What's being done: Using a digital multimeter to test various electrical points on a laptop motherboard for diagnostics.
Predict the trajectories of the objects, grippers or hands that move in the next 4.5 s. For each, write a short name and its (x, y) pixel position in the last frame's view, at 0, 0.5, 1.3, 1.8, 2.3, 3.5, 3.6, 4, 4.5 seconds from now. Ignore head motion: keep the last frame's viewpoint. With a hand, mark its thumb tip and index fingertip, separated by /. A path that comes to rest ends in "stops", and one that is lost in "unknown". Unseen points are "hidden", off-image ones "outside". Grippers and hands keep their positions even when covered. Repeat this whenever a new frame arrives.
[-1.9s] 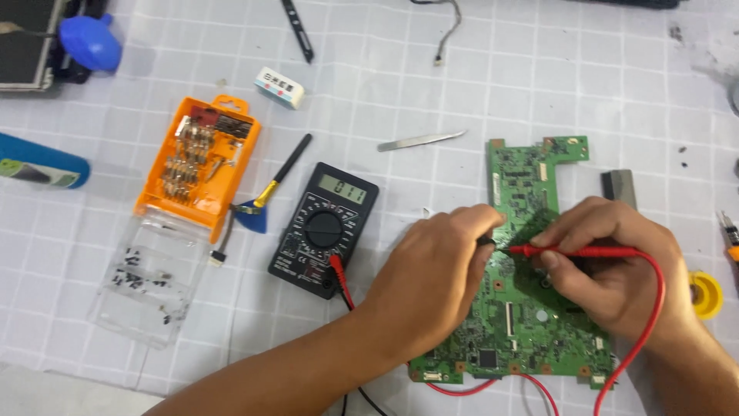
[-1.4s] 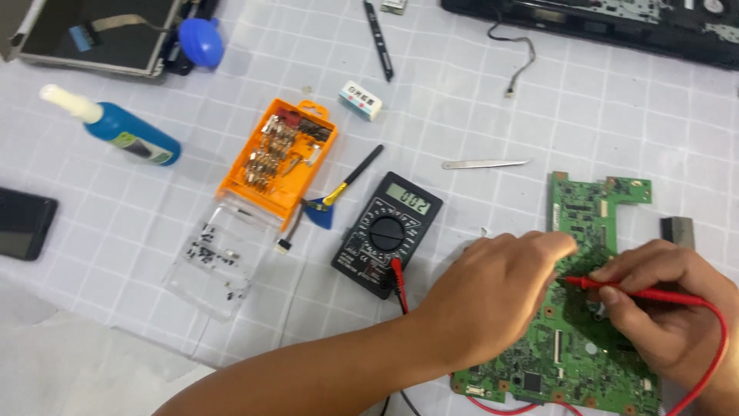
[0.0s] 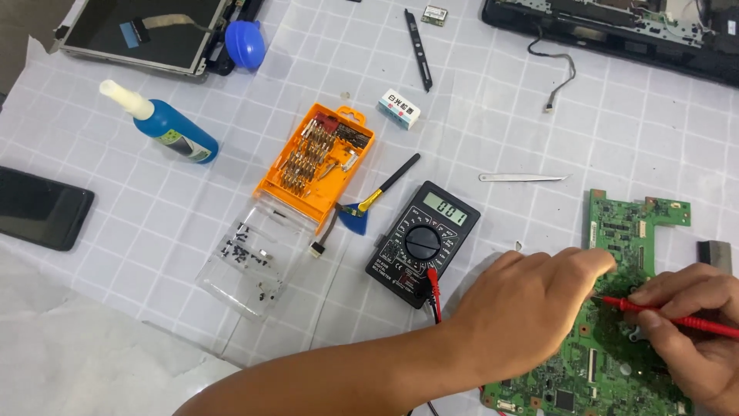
red multimeter probe: (667, 315) (666, 315) (727, 355) outside outside outside outside outside outside
black multimeter probe: hidden hidden (660, 349) (713, 377) outside outside outside outside outside
black digital multimeter: (423, 244) (423, 244) (423, 244) (423, 244) (435, 255) (516, 328) stops
black test lead wire: (432, 408) (432, 411) outside outside outside outside outside outside outside
left hand: (572, 295)/(601, 263) (570, 298)/(604, 264) (678, 385)/(625, 367) outside/(651, 376) (437, 324)/(419, 284) outside outside outside outside
right hand: (647, 310)/(666, 311) (646, 311)/(665, 310) (717, 384)/(674, 339) outside/(732, 358) outside outside outside outside outside

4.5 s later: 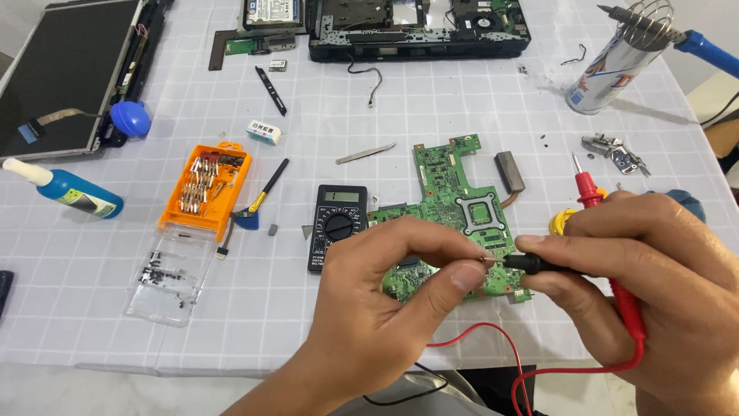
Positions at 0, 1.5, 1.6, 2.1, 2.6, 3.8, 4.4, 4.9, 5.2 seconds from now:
red multimeter probe: (604, 243) (535, 272) (538, 270) (543, 277) (572, 240) (599, 242) (550, 282) (541, 284) (541, 284)
black multimeter probe: (537, 265) (537, 278) (540, 269) (543, 275) (608, 273) (616, 265) (574, 311) (571, 304) (572, 303)
black test lead wire: (433, 377) (438, 343) (456, 326) (434, 312) (435, 309) (435, 310) (443, 312) hidden hidden
left hand: (474, 266)/(476, 261) (490, 324)/(446, 248) (502, 345)/(448, 252) (476, 311)/(476, 299) (471, 307)/(444, 281) (472, 301)/(436, 290) (471, 298)/(447, 295) (470, 295)/(447, 298) (475, 304)/(472, 293)
right hand: (530, 273)/(533, 232) (503, 286)/(504, 303) (510, 283)/(508, 292) (519, 296)/(504, 290) (660, 259)/(570, 243) (700, 255)/(633, 254) (504, 300)/(503, 289) (499, 297)/(499, 294) (501, 294)/(502, 293)

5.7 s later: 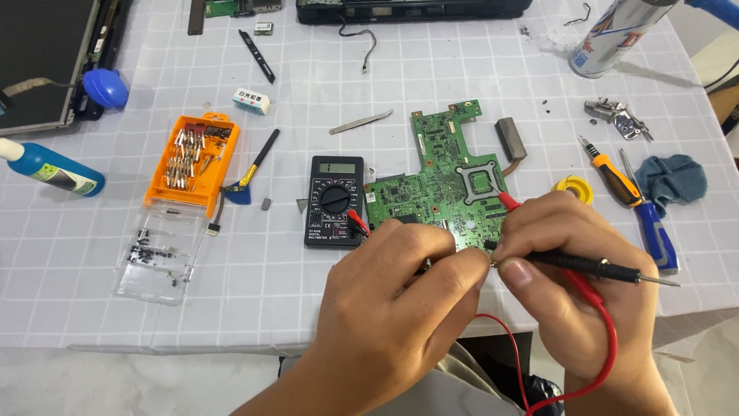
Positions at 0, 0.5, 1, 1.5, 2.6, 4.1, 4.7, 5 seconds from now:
red multimeter probe: (547, 248) (548, 244) (532, 267) (526, 267) (551, 241) (512, 270) (522, 262) (549, 265)
black multimeter probe: (575, 262) (571, 257) (517, 270) (503, 268) (568, 231) (485, 256) (489, 259) (511, 265)
black test lead wire: hidden hidden (457, 276) hidden (411, 364) (410, 347) (411, 354) (410, 356)
left hand: (474, 259)/(481, 262) (473, 265)/(467, 258) (471, 264)/(475, 265) (474, 264)/(472, 268) (455, 246)/(447, 245) (446, 237)/(451, 231) (442, 246)/(445, 244) (441, 243)/(442, 242)
right hand: (507, 260)/(499, 262) (515, 240)/(493, 220) (488, 260)/(476, 244) (489, 253)/(464, 243) (518, 233)/(499, 226) (468, 266)/(453, 245) (467, 271)/(497, 256) (482, 267)/(517, 260)

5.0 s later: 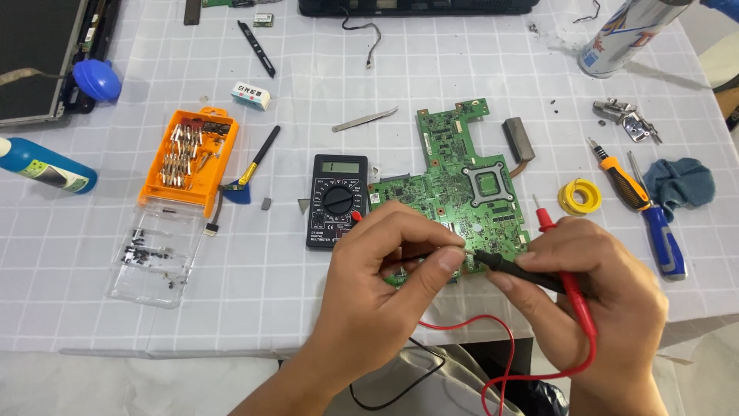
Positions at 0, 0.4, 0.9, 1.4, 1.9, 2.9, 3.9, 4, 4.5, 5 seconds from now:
red multimeter probe: (566, 275) (572, 297) (564, 303) (576, 297) (586, 289) (554, 293) (567, 287) (569, 294) (565, 300) (554, 296)
black multimeter probe: (525, 274) (523, 291) (508, 285) (526, 290) (541, 291) (499, 280) (517, 288) (514, 290) (501, 288) (506, 284)
black test lead wire: (425, 372) (424, 376) (423, 380) (429, 380) (430, 383) stops
left hand: (457, 253)/(458, 252) (454, 262)/(458, 263) (462, 273)/(449, 239) (449, 256)/(456, 250) (460, 263)/(465, 265) (447, 261)/(463, 258) (453, 273)/(449, 280) (452, 272)/(448, 282) (450, 271)/(446, 279) (455, 279)/(448, 282)
right hand: (494, 276)/(532, 269) (488, 294)/(532, 289) (510, 286)/(515, 298) (504, 285)/(520, 292) (498, 287)/(534, 277) (499, 276)/(506, 292) (490, 287)/(514, 280) (491, 284)/(513, 281) (487, 286)/(510, 284) (493, 280)/(502, 281)

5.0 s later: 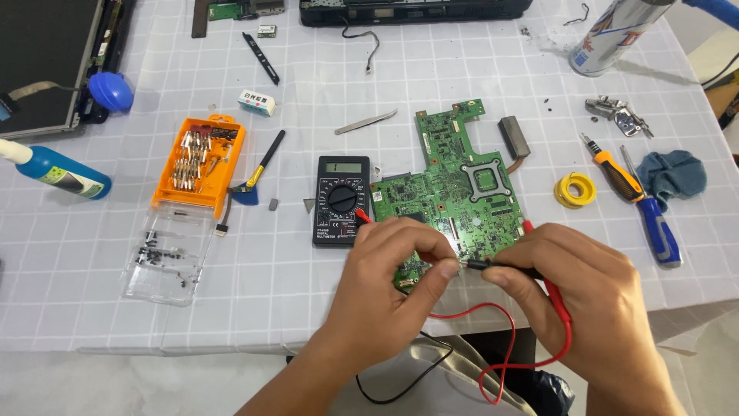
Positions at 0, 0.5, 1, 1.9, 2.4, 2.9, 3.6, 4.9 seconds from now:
red multimeter probe: (547, 277) (547, 277) (543, 281) (555, 274) (538, 281) (525, 273) (493, 274) (380, 261)
black multimeter probe: (502, 269) (509, 271) (507, 277) (518, 273) (491, 274) (478, 260) (444, 262) (341, 249)
black test lead wire: (433, 365) (434, 366) (435, 365) (434, 365) (433, 365) (430, 364) (420, 365) (293, 394)
left hand: (454, 264)/(448, 267) (455, 267)/(452, 271) (449, 257)/(454, 258) (453, 256)/(454, 258) (450, 259)/(451, 264) (452, 260)/(452, 241) (422, 256)/(422, 254) (313, 263)/(338, 242)
right hand: (490, 266)/(499, 267) (491, 273)/(507, 264) (491, 277)/(501, 274) (486, 272)/(505, 262) (485, 278)/(493, 275) (482, 265)/(486, 270) (457, 262)/(458, 276) (349, 260)/(362, 248)

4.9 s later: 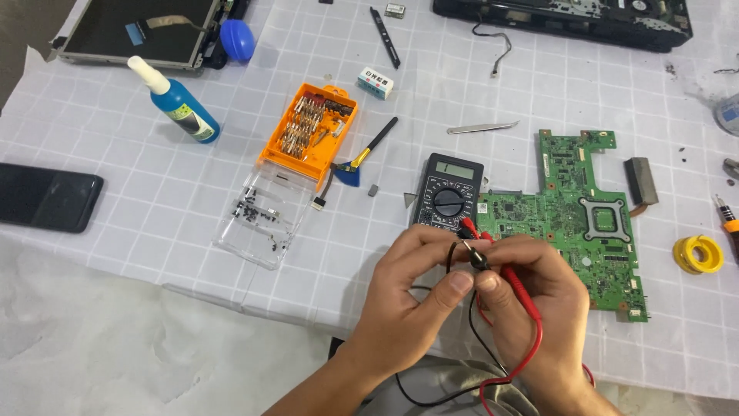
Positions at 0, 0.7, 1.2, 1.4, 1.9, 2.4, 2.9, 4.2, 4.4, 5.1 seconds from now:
red multimeter probe: (514, 283) (605, 246) outside outside outside outside outside outside (733, 271) (710, 272)
black multimeter probe: (479, 261) (502, 168) (620, 167) (660, 196) (640, 235) (616, 233) (624, 235) (642, 233) (645, 225) (668, 235)
yellow solder spool: (697, 255) (697, 255) (697, 255) (704, 256) (726, 269) (684, 253) (690, 252) (734, 280) (690, 283) (695, 289)
black test lead wire: (421, 402) (443, 372) (503, 364) (537, 339) (566, 355) (544, 340) (548, 340) (570, 347) (574, 347) (578, 347)
left hand: (468, 272)/(480, 254) (499, 166)/(511, 192) (612, 161)/(612, 198) (650, 193)/(629, 231) (703, 272)/(685, 233) (670, 263)/(665, 233) (679, 268)/(676, 233) (645, 246)/(655, 214) (645, 237)/(658, 193) (662, 243)/(657, 237)
right hand: (482, 274)/(489, 264) (606, 223)/(560, 235) (685, 252)/(714, 233) (678, 255)/(698, 241) (734, 303)/outside (715, 287)/(705, 270) outside/(720, 266) outside (685, 257)/(671, 261) (655, 253)/(666, 261)

